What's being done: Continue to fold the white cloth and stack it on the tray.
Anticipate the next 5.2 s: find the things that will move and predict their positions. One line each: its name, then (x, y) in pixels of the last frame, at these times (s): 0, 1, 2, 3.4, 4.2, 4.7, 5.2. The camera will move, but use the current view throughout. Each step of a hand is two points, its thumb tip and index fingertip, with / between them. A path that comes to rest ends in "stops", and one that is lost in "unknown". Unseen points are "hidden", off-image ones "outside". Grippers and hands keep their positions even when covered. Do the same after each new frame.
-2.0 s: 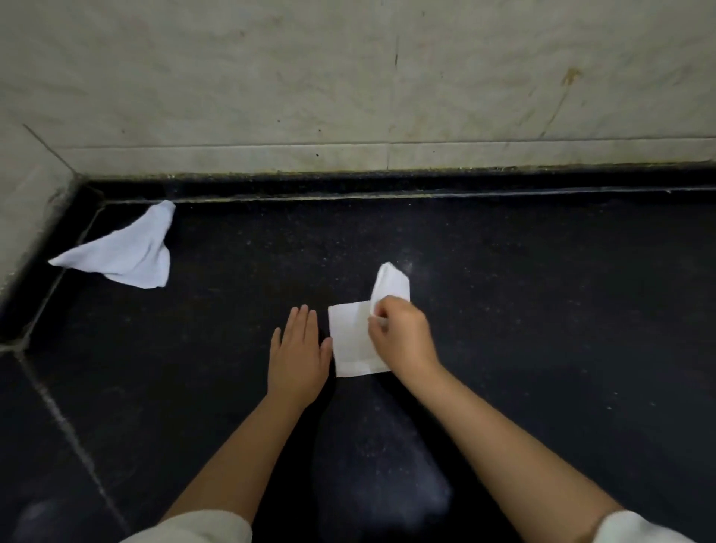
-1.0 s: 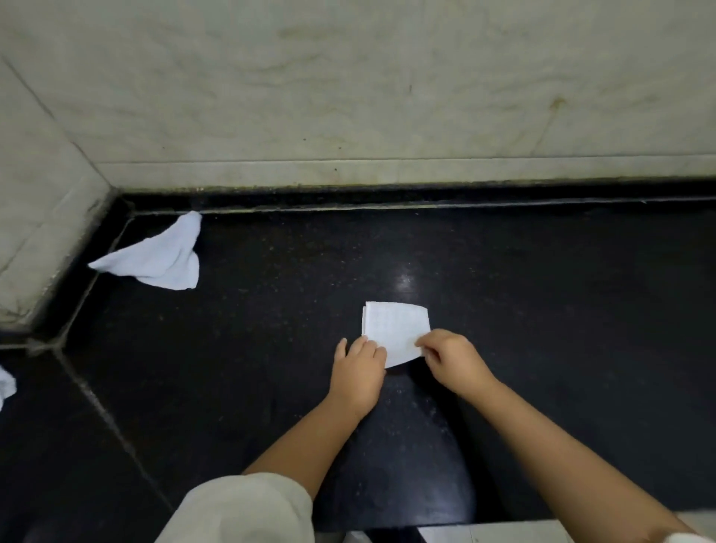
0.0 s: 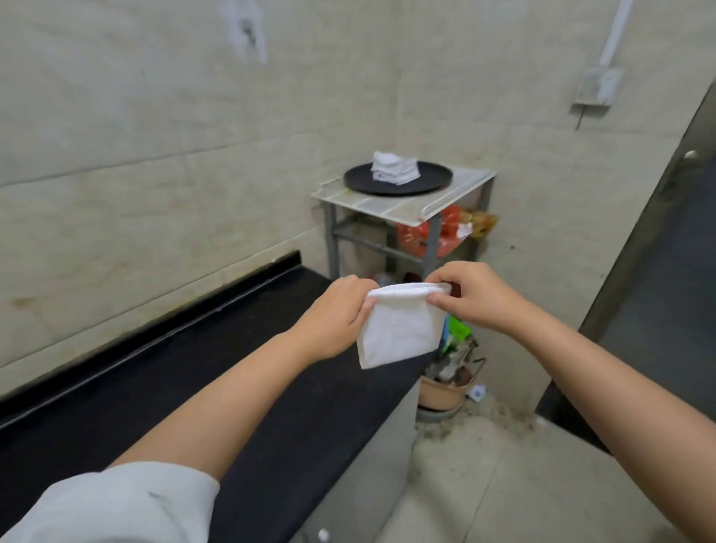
white cloth: (401, 325) (424, 134) (398, 153) hidden hidden hidden hidden
left hand: (382, 290)/(374, 302) (405, 121)/(405, 120) (400, 159)/(390, 150) unknown
right hand: (427, 293)/(421, 287) (439, 110)/(432, 112) (413, 161)/(407, 163) unknown

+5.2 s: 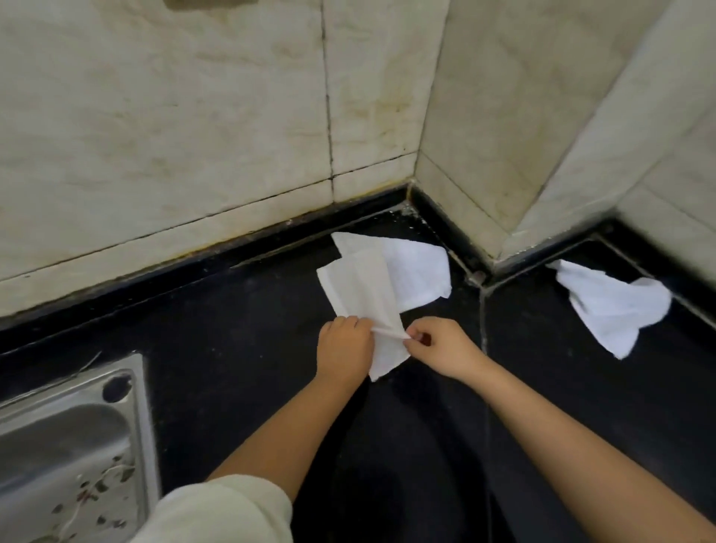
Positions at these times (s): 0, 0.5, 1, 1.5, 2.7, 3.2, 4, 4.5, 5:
white cloth: (365, 302) (567, 509) outside outside outside outside outside outside outside
left hand: (363, 337)/(362, 345) (590, 453)/(544, 404) outside outside outside outside outside/(710, 531) outside/(635, 501) outside
right hand: (406, 344)/(412, 353) (661, 489)/(643, 485) outside outside outside outside outside outside outside

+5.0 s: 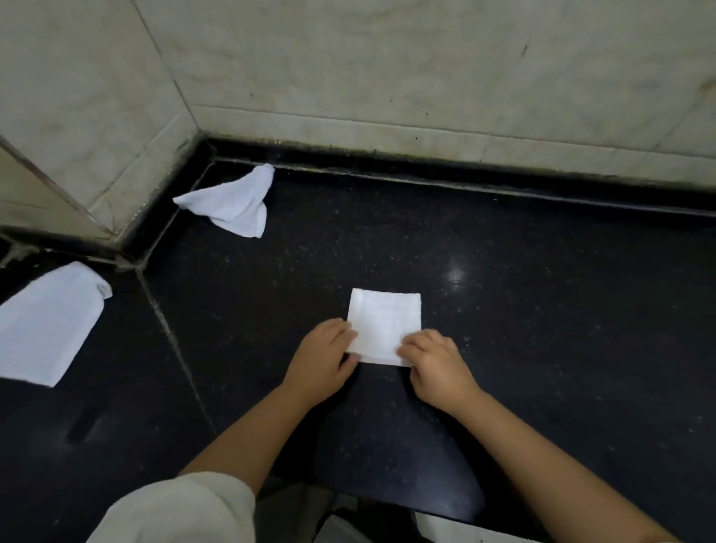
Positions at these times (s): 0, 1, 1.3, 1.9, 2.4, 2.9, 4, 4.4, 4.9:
white cloth: (384, 325) outside outside hidden hidden outside hidden hidden hidden
left hand: (357, 355)/(349, 345) outside outside unknown
right hand: (422, 392)/(402, 367) outside unknown

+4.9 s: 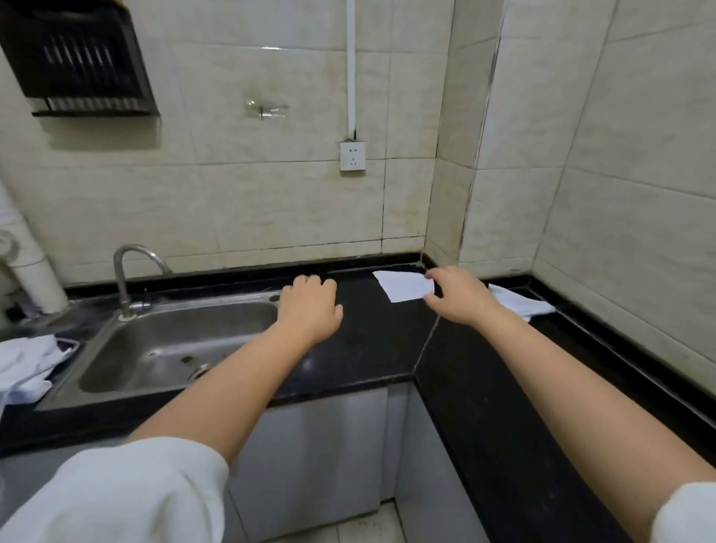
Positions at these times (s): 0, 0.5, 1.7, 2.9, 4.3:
white cloth: (403, 286) (403, 286) (431, 274) (531, 417) (567, 424)
left hand: (340, 301)/(326, 288) (372, 275)/(369, 272) (407, 257)/(409, 262) (510, 378)/(507, 382) (503, 392)/(515, 396)
right hand: (425, 293)/(425, 273) (422, 279)/(426, 273) (461, 273)/(459, 276) (597, 449)/(588, 448) (598, 486)/(608, 496)

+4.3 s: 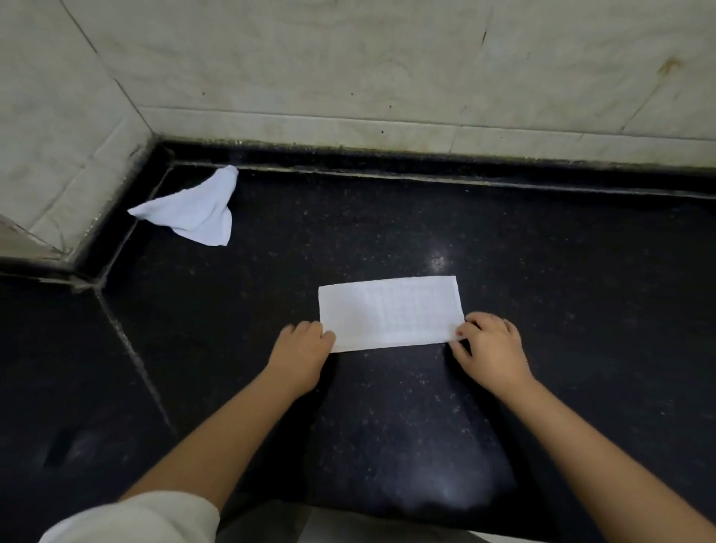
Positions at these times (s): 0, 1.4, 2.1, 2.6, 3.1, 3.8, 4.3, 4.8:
white cloth: (390, 313) (347, 311) (344, 313) (376, 312) outside hidden hidden outside
left hand: (314, 351)/(324, 335) (268, 331)/(263, 306) (304, 345)/(314, 334) (344, 360)/(349, 347) outside unknown
right hand: (457, 344)/(462, 337) (345, 348)/(340, 344) (389, 362)/(374, 343) (421, 336)/(404, 330) outside unknown

